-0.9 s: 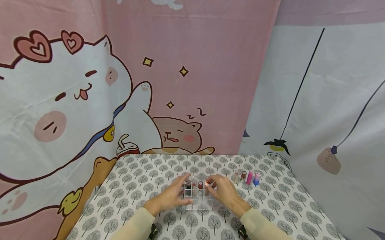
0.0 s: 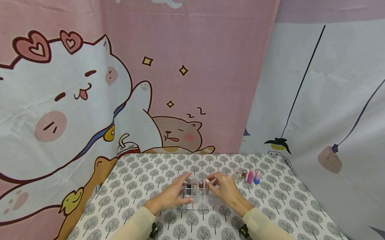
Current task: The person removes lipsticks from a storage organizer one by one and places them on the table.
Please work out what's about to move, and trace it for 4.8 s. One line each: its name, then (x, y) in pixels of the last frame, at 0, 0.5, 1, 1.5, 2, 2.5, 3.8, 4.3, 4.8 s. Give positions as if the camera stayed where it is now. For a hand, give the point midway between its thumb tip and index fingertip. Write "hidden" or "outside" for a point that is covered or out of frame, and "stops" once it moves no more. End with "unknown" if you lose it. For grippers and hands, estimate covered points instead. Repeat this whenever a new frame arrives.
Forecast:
tan rose-gold lipstick: (208, 185) (208, 183) (210, 182) (215, 180) (221, 178) (228, 176) (239, 182) stops
right hand: (212, 183) (213, 180) (215, 178) (222, 176) (228, 173) (235, 172) (245, 178) stops

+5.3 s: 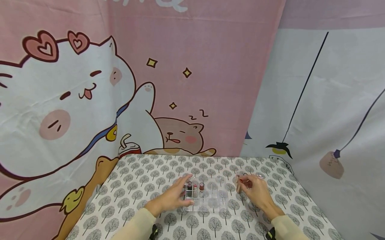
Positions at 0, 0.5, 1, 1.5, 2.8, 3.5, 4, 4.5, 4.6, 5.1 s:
right hand: (245, 182) (245, 181) (243, 179) (238, 179) (219, 183) (210, 186) (207, 188) stops

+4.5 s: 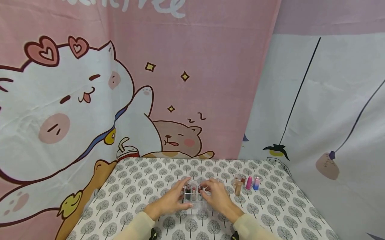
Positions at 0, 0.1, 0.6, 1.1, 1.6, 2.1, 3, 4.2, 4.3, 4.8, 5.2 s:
dark red lipstick with silver top: (200, 190) (200, 190) (200, 190) (200, 190) (200, 189) (202, 187) (209, 186) (230, 177) (233, 176) (240, 174) (245, 174)
right hand: (205, 190) (205, 190) (204, 190) (204, 190) (205, 188) (207, 184) (215, 182) (236, 175) (238, 175) (246, 172) (251, 173)

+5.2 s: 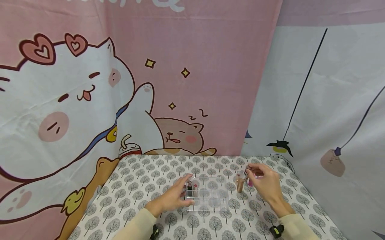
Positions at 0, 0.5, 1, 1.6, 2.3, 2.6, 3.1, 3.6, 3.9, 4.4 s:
dark red lipstick with silver top: (247, 171) (251, 173) (250, 179) (249, 183) stops
right hand: (253, 170) (257, 171) (257, 175) (255, 180) (254, 182) (253, 183) (253, 182) (253, 178) (251, 176) (241, 177)

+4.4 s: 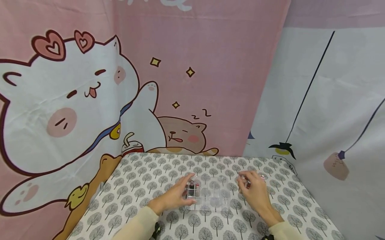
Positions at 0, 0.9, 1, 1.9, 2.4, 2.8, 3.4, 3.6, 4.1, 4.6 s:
right hand: (243, 177) (220, 182) (217, 183) (206, 185) (203, 185) stops

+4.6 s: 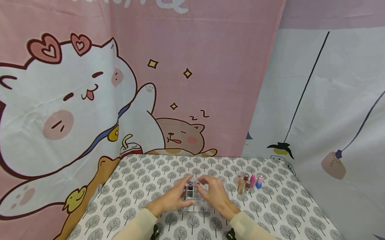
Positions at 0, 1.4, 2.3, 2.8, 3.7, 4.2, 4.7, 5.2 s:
pink lipstick with clear cap: (197, 185) (204, 184) (215, 181) (222, 180) (237, 175) (244, 174) (253, 174) (257, 176)
right hand: (202, 184) (208, 181) (221, 179) (229, 176) (243, 172) (251, 170) (259, 169) (264, 172)

